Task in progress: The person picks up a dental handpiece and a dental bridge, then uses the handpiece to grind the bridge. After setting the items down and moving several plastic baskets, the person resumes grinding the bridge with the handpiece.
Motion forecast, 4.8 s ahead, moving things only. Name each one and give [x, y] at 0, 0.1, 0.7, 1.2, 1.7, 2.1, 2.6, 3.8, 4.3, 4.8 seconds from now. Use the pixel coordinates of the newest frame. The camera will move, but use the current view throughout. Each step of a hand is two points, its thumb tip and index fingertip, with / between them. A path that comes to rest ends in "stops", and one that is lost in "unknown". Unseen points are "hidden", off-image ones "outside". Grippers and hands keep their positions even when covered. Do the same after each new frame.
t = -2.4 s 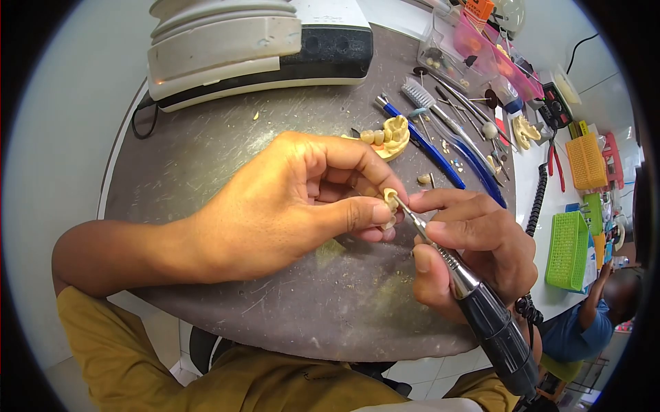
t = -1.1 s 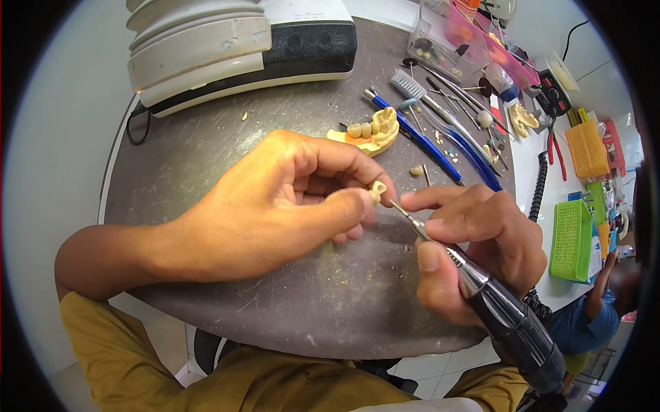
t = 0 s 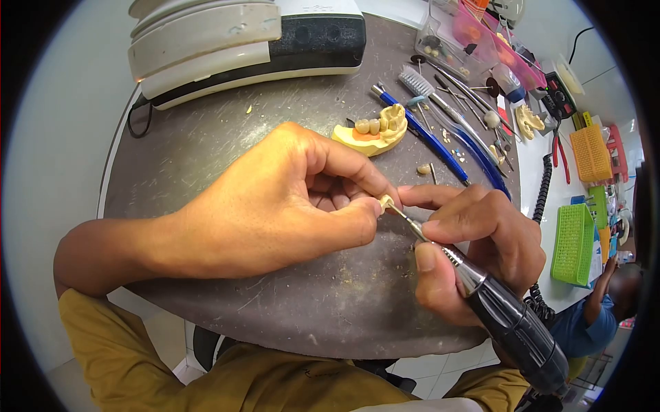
black and silver dental handpiece: [495, 307] [491, 305] [494, 305] [508, 301] [488, 319] [480, 314] [484, 312] [526, 202] [529, 183] [529, 183]
small ivory dental bridge: [385, 204] [384, 205] [386, 204] [384, 201] [389, 204] [386, 203] [387, 204] [437, 219] [440, 212] [430, 212]
thin metal dental bur: [397, 211] [395, 211] [397, 212] [411, 207] [402, 211] [397, 210] [399, 211] [514, 288] [522, 259] [522, 259]
left hand: [373, 215]/[382, 206] [373, 216]/[384, 207] [374, 216]/[382, 204] [371, 210]/[388, 203] [383, 217]/[391, 199] [381, 216]/[389, 201] [381, 218]/[393, 200] [437, 212]/[447, 208] [439, 202]/[444, 200] [428, 202]/[432, 200]
right hand: [422, 246]/[434, 231] [421, 243]/[431, 229] [420, 241]/[430, 225] [438, 245]/[448, 223] [425, 255]/[440, 237] [414, 250]/[430, 232] [421, 251]/[438, 233] [518, 220]/[537, 188] [523, 195]/[554, 167] [526, 189]/[543, 216]

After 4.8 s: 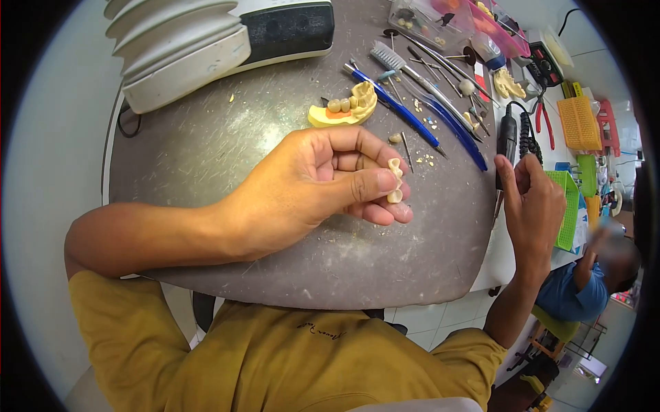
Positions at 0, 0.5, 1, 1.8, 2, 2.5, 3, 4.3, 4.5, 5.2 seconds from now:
black and silver dental handpiece: [505, 149] [505, 155] [574, 176] [508, 230] [506, 232] [509, 237] [510, 242] [500, 184] [506, 169] [506, 169]
small ivory dental bridge: [395, 181] [396, 186] [385, 191] [373, 196] [373, 196] [374, 200] [377, 204] [396, 191] [393, 173] [456, 172]
thin metal dental bur: [493, 225] [508, 218] [526, 210] [407, 189] [403, 191] [404, 196] [404, 200] hidden hidden hidden
left hand: [391, 174]/[399, 170] [393, 180]/[402, 175] [391, 172]/[401, 182] [391, 168]/[382, 189] [390, 167]/[383, 189] [391, 173]/[384, 191] [392, 178]/[387, 195] [389, 154]/[399, 155] [380, 142]/[382, 149] [365, 136]/[351, 158]
right hand: [500, 156]/[518, 181] [490, 169]/[505, 201] [569, 164]/[550, 163] [430, 207]/[448, 186] [424, 210]/[439, 189] [424, 211]/[437, 193] [426, 213]/[437, 196] [490, 201]/[509, 176] [500, 177]/[523, 164] [460, 188]/[467, 181]

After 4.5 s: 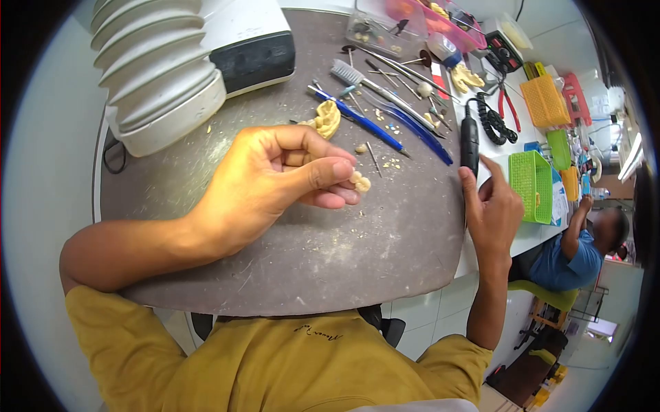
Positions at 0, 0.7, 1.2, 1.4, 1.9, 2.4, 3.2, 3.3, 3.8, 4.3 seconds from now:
small ivory dental bridge: [359, 181] [418, 171] [431, 181] [436, 177] [553, 182] [536, 200] [534, 204] stops
left hand: [344, 156]/[348, 161] [330, 153]/[320, 173] [321, 144]/[347, 125] [323, 159]/[362, 144] [317, 241]/[356, 234] [334, 225]/[353, 211] [334, 222]/[345, 213] stops
right hand: [465, 168]/[486, 151] [424, 185]/[429, 177] [442, 196]/[447, 191] [443, 195]/[448, 186] [557, 193]/[558, 188] [540, 202]/[541, 199] stops

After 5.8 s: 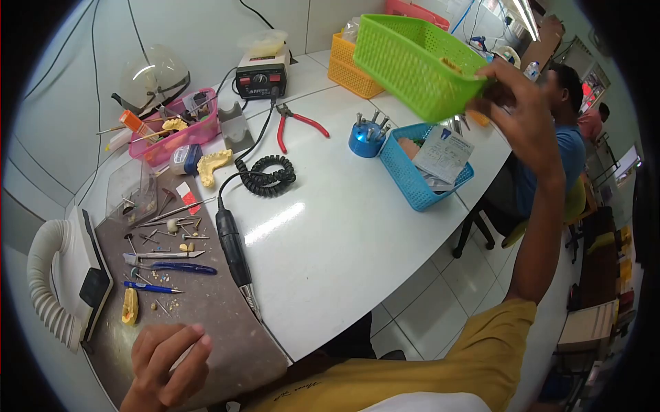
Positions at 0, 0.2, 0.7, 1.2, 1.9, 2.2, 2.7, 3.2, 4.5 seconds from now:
green plastic basket with dental casts: [420, 65] [417, 23] [374, 23] [376, 30] [377, 30] [373, 29] [374, 16] [376, 23] [370, 28]
left hand: [186, 341]/[200, 335] [258, 292]/[274, 271] [362, 43]/[320, 17] [391, 49]/[344, 6] [393, 49]/[346, 8] [391, 57]/[339, 7] [374, 63]/[335, 14] [374, 73]/[363, 41] [377, 42]/[330, 13]
right hand: [473, 99]/[478, 73] [460, 42]/[458, 26] [400, 30]/[399, 20] [399, 38]/[400, 32] [397, 28]/[392, 28] [393, 29]/[396, 26] [378, 25]/[403, 12] [383, 30]/[402, 17] [374, 45]/[394, 24]

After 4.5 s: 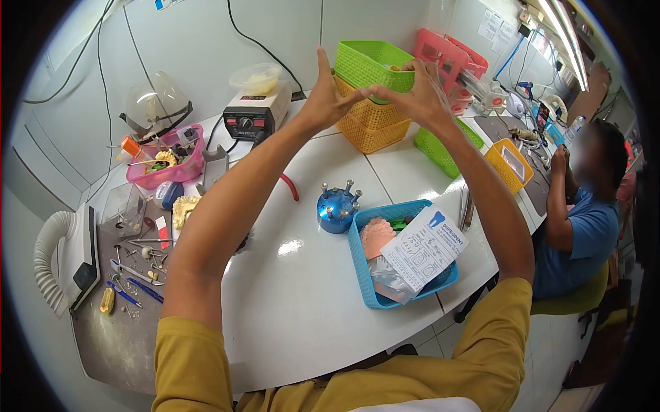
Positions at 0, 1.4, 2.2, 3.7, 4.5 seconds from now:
black and silver dental handpiece: hidden hidden hidden [174, 299] [159, 367]
green plastic basket with dental casts: [375, 67] [382, 72] [392, 87] stops
stack of yellow plastic baskets: [372, 123] [372, 123] [386, 143] [370, 136] [370, 136]
left hand: [372, 88]/[327, 47] [389, 114]/[334, 47] [391, 117]/[358, 54] [107, 353]/[106, 345] [164, 388]/[144, 366]
right hand: [372, 91]/[407, 62] [403, 54]/[420, 47] [421, 68]/[418, 68] [167, 306]/[207, 303] [171, 359]/[143, 351]

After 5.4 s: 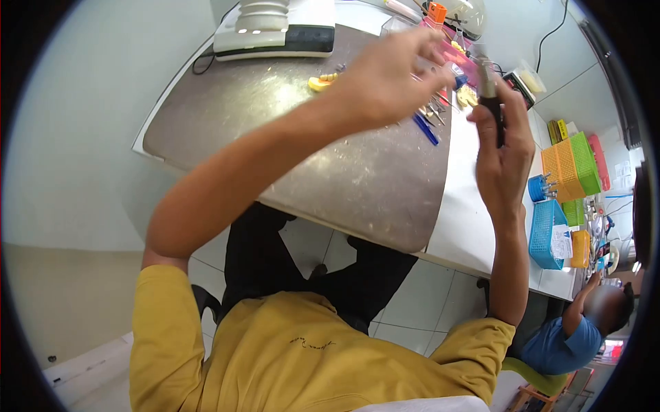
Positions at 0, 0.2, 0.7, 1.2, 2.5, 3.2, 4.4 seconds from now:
black and silver dental handpiece: [492, 108] [459, 101] [438, 133] [438, 137] [438, 135] [455, 124] [460, 106]
thin metal dental bur: [368, 114] [368, 114] [368, 114] hidden [400, 95] [414, 86] [394, 70]
left hand: [458, 86]/[448, 65] [436, 44]/[442, 50] [414, 45]/[407, 35] [366, 110]/[373, 105] [396, 84]/[401, 88] [427, 133]/[433, 129] [337, 83]/[358, 46]
right hand: [476, 103]/[482, 77] [453, 101]/[457, 72] [437, 133]/[433, 111] [435, 139]/[436, 118] [427, 140]/[436, 114] [440, 122]/[448, 99] [426, 73]/[405, 68]

